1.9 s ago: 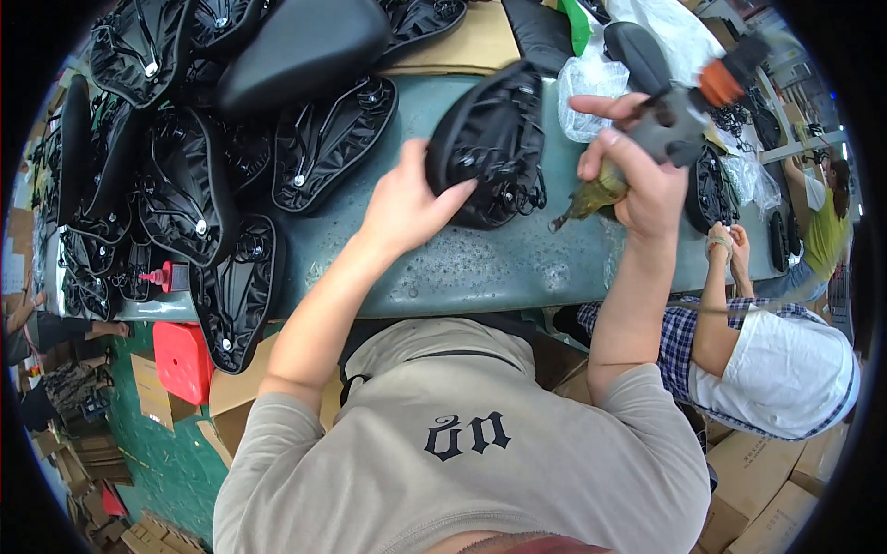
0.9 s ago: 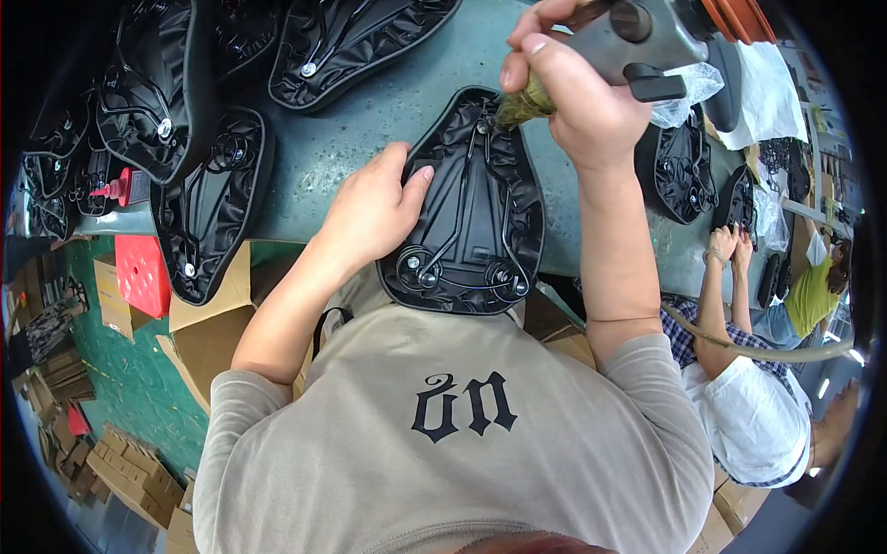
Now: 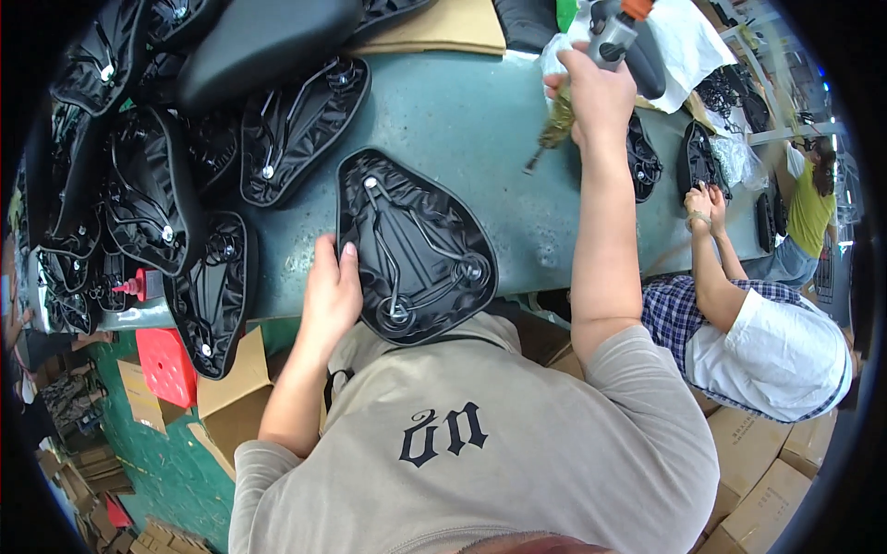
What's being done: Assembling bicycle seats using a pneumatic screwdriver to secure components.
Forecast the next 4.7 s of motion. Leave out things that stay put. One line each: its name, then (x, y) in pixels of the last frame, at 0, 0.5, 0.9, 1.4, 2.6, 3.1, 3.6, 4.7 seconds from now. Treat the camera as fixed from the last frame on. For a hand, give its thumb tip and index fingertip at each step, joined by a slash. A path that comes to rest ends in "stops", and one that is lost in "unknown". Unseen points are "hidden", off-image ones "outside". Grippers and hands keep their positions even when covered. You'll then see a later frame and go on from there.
pneumatic screwdriver: (589, 72) (529, 152) (536, 224) (555, 193) (616, 241) (579, 226) (604, 262) (634, 235)
black bicycle seat: (409, 249) (413, 242) (413, 242) (413, 242) (423, 240) (422, 240) (404, 220) (384, 251)
clear plastic bag: (561, 58) (561, 58) (338, 330) outside hidden hidden hidden hidden
left hand: (352, 245)/(338, 236) (383, 275)/(348, 219) (324, 371)/(325, 347) (318, 545)/(319, 547) (421, 226)/(441, 211) (417, 225)/(441, 208) (404, 218)/(389, 182) (357, 267)/(354, 237)
right hand: (560, 54)/(567, 52) (500, 172)/(484, 152) (508, 269)/(479, 217) (542, 197)/(518, 158) (599, 231)/(598, 176) (559, 217)/(556, 187) (641, 265)/(627, 189) (661, 225)/(646, 158)

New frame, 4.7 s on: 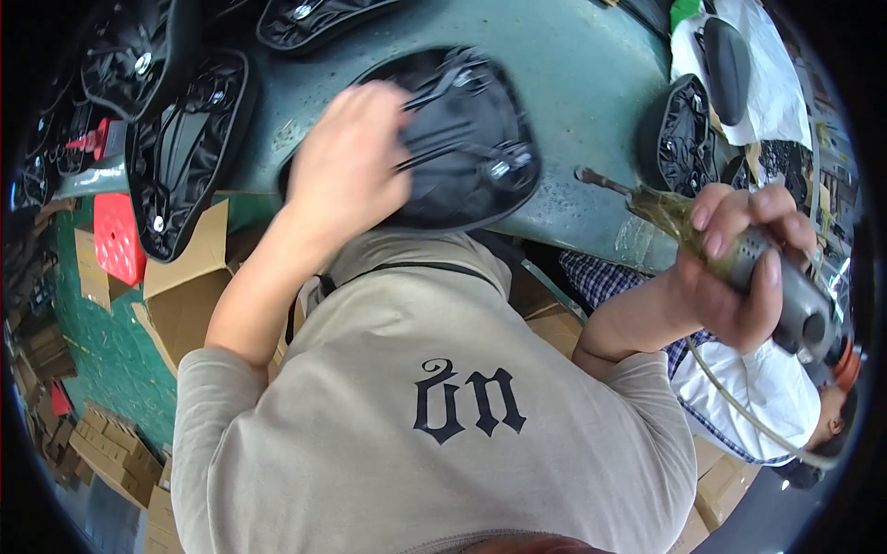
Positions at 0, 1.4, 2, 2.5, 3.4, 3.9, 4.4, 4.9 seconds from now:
pneumatic screwdriver: (741, 263) (706, 90) outside (716, 90) (711, 165) (740, 241) (716, 232) (671, 229)
black bicycle seat: (679, 136) (474, 171) (474, 168) (477, 164) (474, 127) (462, 125) (452, 116) (451, 123)
left hand: (382, 150)/(395, 112) (431, 127)/(408, 114) (439, 125)/(414, 114) (418, 118)/(395, 133) (476, 101)/(500, 84) (483, 100)/(478, 73) (473, 114)/(465, 78) (477, 118)/(472, 80)
right hand: (765, 269)/(788, 207) (668, 45)/(690, 24) outside (678, 43)/(681, 8) (690, 141)/(703, 108) (776, 258)/(807, 200) (714, 231)/(747, 174) (637, 200)/(679, 161)

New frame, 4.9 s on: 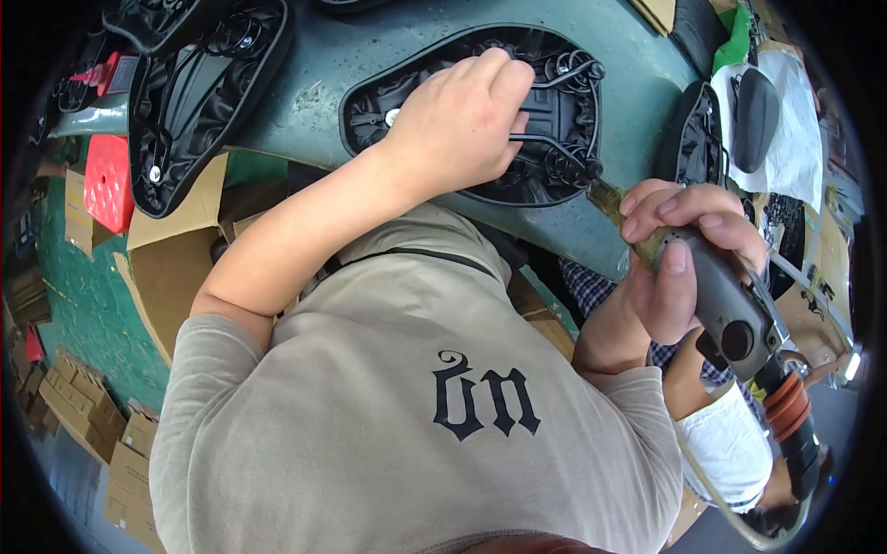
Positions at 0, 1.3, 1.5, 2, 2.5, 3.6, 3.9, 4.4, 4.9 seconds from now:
pneumatic screwdriver: (700, 284) (678, 330) (708, 311) (723, 237) (700, 211) (707, 270) (707, 284) (656, 214) (659, 210)
black bicycle seat: (485, 118) (424, 170) (414, 178) (237, 294) hidden hidden hidden hidden hidden
black bicycle seat: (693, 136) (693, 136) (693, 136) (693, 136) (693, 136) (552, 125) (563, 125) (580, 133) (573, 135)
left hand: (515, 119)/(521, 80) (454, 153)/(460, 138) (443, 160)/(436, 147) (219, 301)/(217, 300) (274, 232)/(273, 226) (481, 191)/(506, 101) (496, 192)/(506, 118) (499, 192)/(497, 119) (494, 192)/(486, 120)
right hand: (678, 252)/(720, 222) (644, 316)/(700, 279) (728, 327)/(765, 272) (764, 239)/(771, 219) (701, 179)/(700, 165) (646, 265)/(659, 236) (685, 238)/(744, 203) (595, 166)/(649, 138) (579, 167)/(622, 148)

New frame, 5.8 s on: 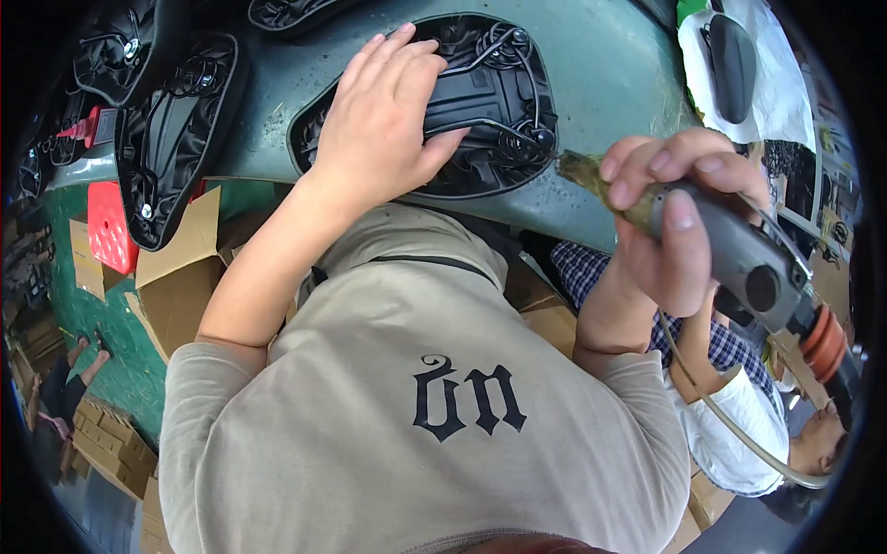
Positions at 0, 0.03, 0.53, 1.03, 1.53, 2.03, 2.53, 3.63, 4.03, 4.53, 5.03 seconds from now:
pneumatic screwdriver: (707, 235) (699, 230) (683, 216) (730, 268) (679, 143) (669, 132) (642, 178) (662, 137) (716, 95) (704, 64) (735, 123)
black bicycle seat: (437, 111) (435, 111) (448, 118) (417, 149) (436, 144) (438, 140) (423, 154) hidden hidden hidden hidden
left hand: (451, 126)/(442, 65) (449, 126)/(441, 66) (450, 117)/(434, 72) (378, 117)/(401, 101) (381, 123)/(395, 109) (377, 124)/(389, 109) (331, 200)/(322, 195) (355, 170)/(366, 157) (398, 135)/(415, 122) (391, 134)/(406, 125) (397, 129)/(410, 120)
right hand: (682, 216)/(717, 153) (674, 211)/(711, 154) (640, 192)/(674, 159) (770, 299)/(814, 229) (685, 131)/(694, 65) (672, 121)/(669, 40) (681, 188)/(685, 63) (601, 101)/(637, 85) (707, 71)/(710, 73) (720, 61)/(713, 59) (733, 103)/(739, 91)

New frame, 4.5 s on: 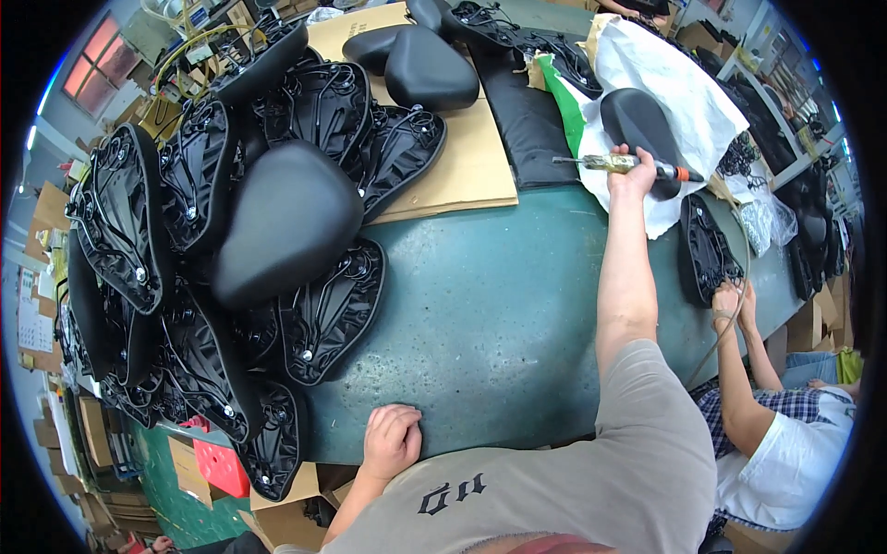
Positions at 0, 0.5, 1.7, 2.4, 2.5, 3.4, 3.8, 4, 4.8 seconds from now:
pneumatic screwdriver: (631, 165) (664, 237) (502, 440) (377, 323) (385, 308) (570, 361) (561, 445) (549, 419) (607, 479)
black bicycle seat: (640, 136) (620, 190) (442, 420) (437, 418) (435, 419) (435, 403) (425, 427) (435, 423) (441, 409)
left hand: (410, 422)/(415, 417) (413, 419)/(417, 414) (404, 428)/(398, 405) (410, 406)/(399, 398) (410, 406)/(399, 399) (411, 414)/(392, 402) (420, 399)/(423, 379) (428, 394)/(433, 379) (417, 391)/(401, 376)
right hand: (638, 149)/(633, 150) (649, 224)/(652, 196) (484, 414)/(462, 396) (370, 332)/(360, 318) (360, 316)/(353, 300) (593, 337)/(558, 315) (576, 431)/(552, 405) (532, 406)/(513, 385) (528, 501)/(546, 481)

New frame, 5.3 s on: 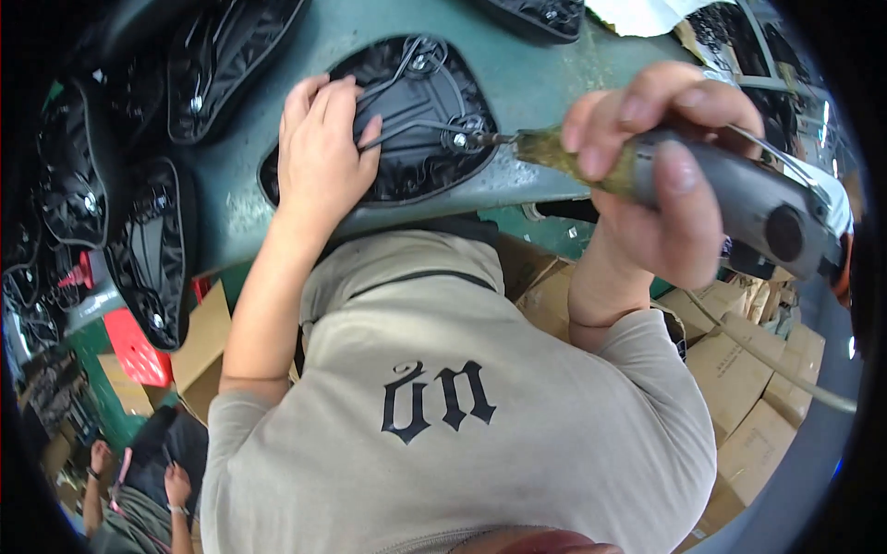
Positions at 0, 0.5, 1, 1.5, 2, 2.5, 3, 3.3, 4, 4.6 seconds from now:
pneumatic screwdriver: (686, 187) (602, 180) (579, 164) (528, 178) (649, 131) (565, 58) (574, 70) (558, 77) (528, 38) (583, 104)
black bicycle seat: (391, 125) (386, 130) (389, 136) (370, 173) (304, 249) (285, 384) (299, 408) hidden hidden hidden
black bicycle seat: (538, 17) (538, 17) (538, 17) (538, 17) (538, 17) (538, 17) (538, 17) (538, 17) outside (444, 101)
left hand: (370, 125)/(358, 93) (364, 131)/(358, 104) (355, 136)/(345, 100) (346, 163)/(351, 127) (249, 283)/(242, 235) (290, 406)/(288, 400) (265, 398)/(278, 395) (272, 380)/(277, 379) (282, 333)/(282, 330) (407, 175)/(401, 109)
right hand: (680, 183)/(697, 92) (524, 162)/(563, 106) (486, 150)/(513, 136) (480, 199)/(497, 157) (570, 111)/(595, 87) (529, 53)/(526, 21) (531, 51)/(529, 21) (511, 61)/(518, 30) (491, 36)/(495, 24) (528, 155)/(535, 114)

